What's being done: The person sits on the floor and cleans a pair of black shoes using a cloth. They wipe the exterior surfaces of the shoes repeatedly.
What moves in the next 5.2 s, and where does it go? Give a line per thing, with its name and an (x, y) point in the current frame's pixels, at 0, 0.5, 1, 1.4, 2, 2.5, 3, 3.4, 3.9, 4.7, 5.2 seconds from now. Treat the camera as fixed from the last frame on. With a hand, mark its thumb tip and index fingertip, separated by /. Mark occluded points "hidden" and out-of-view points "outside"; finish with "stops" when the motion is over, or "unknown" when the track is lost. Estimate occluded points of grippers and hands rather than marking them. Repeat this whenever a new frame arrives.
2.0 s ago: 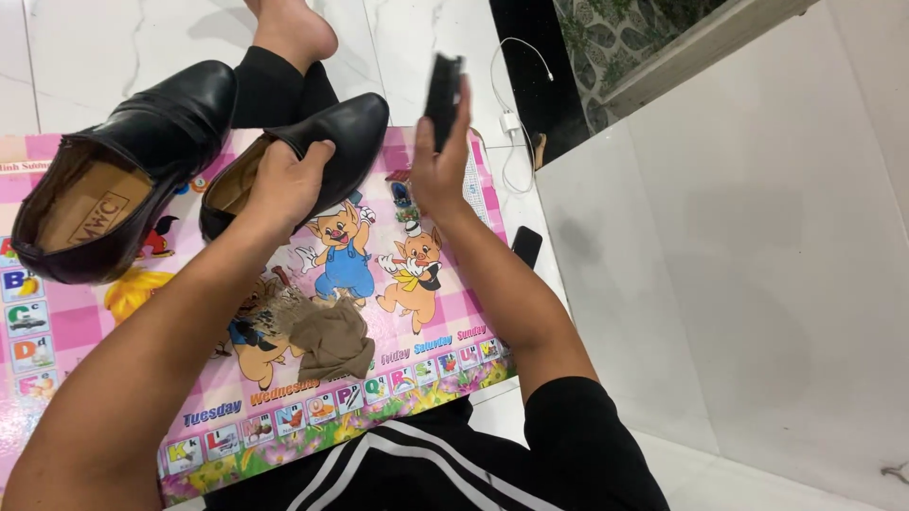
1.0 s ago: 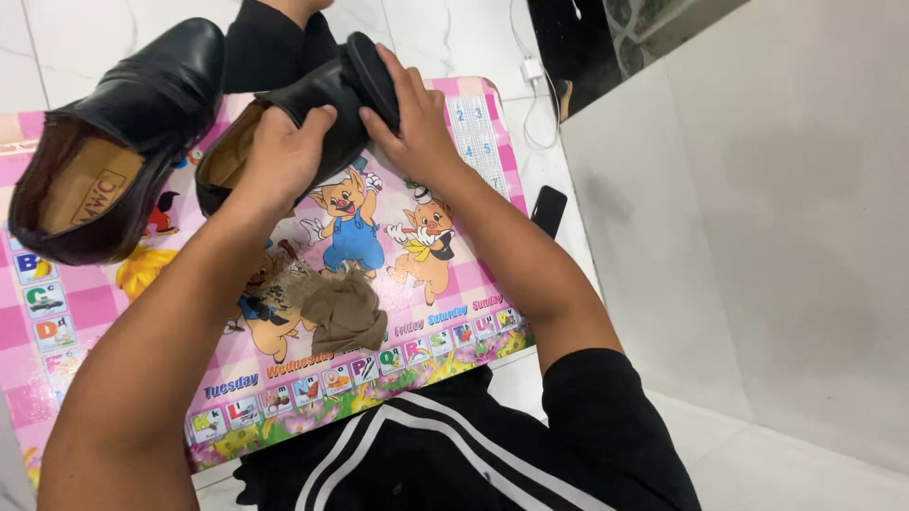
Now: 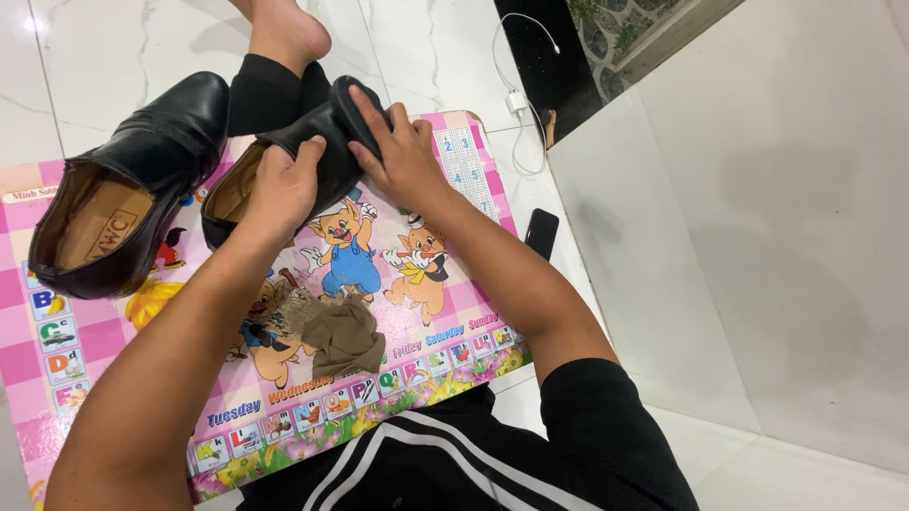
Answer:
black shoe brush: (358, 116) (359, 116) (356, 118) (341, 130) (354, 121) stops
right hand: (352, 142)/(356, 91) (349, 144)/(357, 92) (349, 145)/(357, 91) (336, 158)/(335, 100) (348, 145)/(364, 88) stops

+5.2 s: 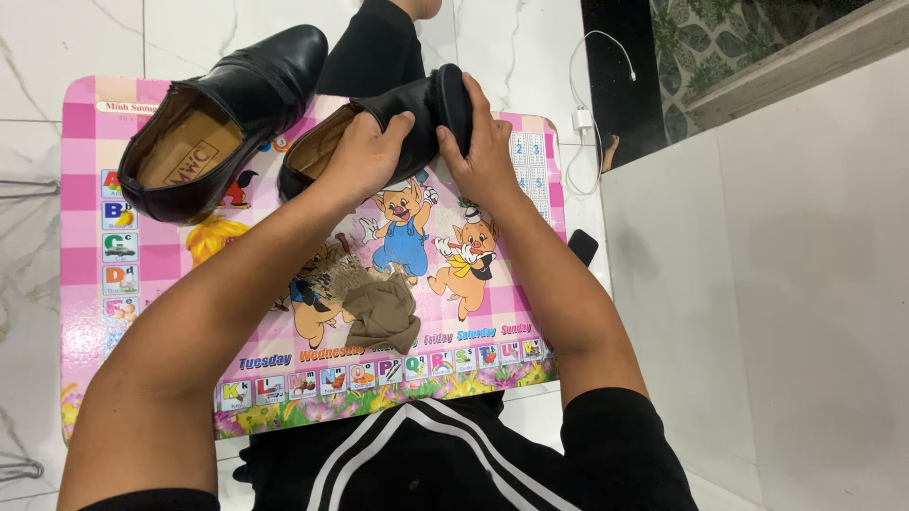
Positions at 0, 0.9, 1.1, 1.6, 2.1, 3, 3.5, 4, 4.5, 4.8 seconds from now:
black shoe brush: (452, 106) (452, 109) (451, 109) (451, 109) (451, 109) (431, 124) (426, 127) (427, 130) (431, 123) (433, 124)
left hand: (403, 120)/(409, 137) (403, 118)/(407, 140) (402, 121)/(406, 143) (402, 119)/(405, 143) (402, 120)/(405, 144) (402, 102)/(406, 135) (397, 100)/(397, 132) (400, 107)/(407, 131) (406, 102)/(408, 128) (401, 110)/(407, 134)
right hand: (441, 128)/(467, 75) (441, 129)/(465, 77) (440, 128)/(465, 77) (441, 128)/(464, 76) (441, 128)/(466, 77) (423, 146)/(441, 86) (419, 148)/(436, 92) (416, 152)/(435, 95) (422, 139)/(438, 83) (426, 144)/(443, 89)

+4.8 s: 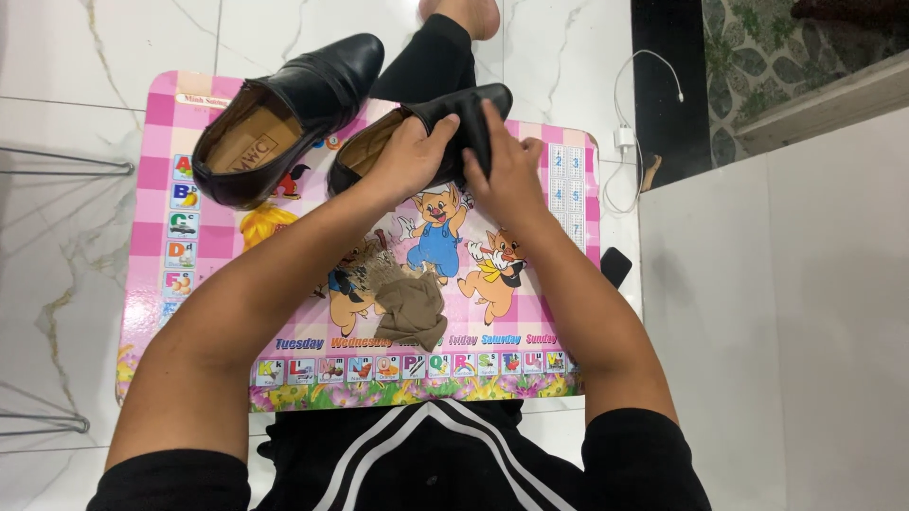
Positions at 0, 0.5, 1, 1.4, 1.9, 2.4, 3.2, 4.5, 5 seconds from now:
black shoe brush: (476, 135) (479, 131) (461, 140) (457, 139) (455, 139) (455, 132) stops
left hand: (448, 120)/(450, 143) (445, 113)/(452, 143) (471, 128)/(457, 154) (488, 151)/(467, 147) (463, 153)/(458, 155) (464, 150)/(456, 154) (468, 147)/(457, 148) stops
right hand: (467, 154)/(488, 102) (467, 153)/(487, 100) (445, 175)/(470, 117) (438, 179)/(470, 106) (441, 184)/(467, 107) (445, 178)/(470, 104) stops

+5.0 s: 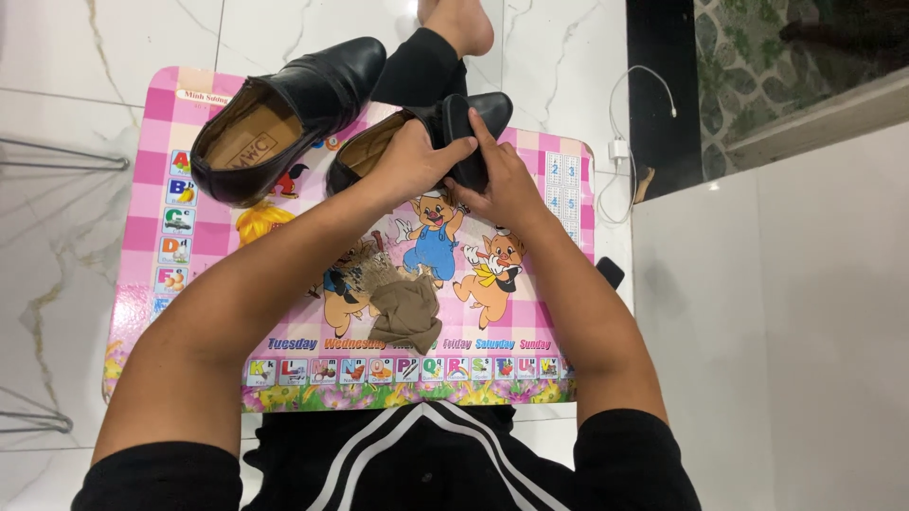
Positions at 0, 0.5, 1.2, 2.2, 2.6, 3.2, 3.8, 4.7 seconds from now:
black shoe brush: (462, 139) (464, 136) (465, 140) (475, 130) (476, 130) (479, 132) (495, 121) (494, 122)
right hand: (450, 182)/(476, 111) (455, 185)/(478, 111) (459, 189)/(480, 111) (468, 170)/(486, 102) (468, 171)/(488, 103) (467, 166)/(486, 105) (483, 158)/(512, 95) (484, 155)/(510, 99)

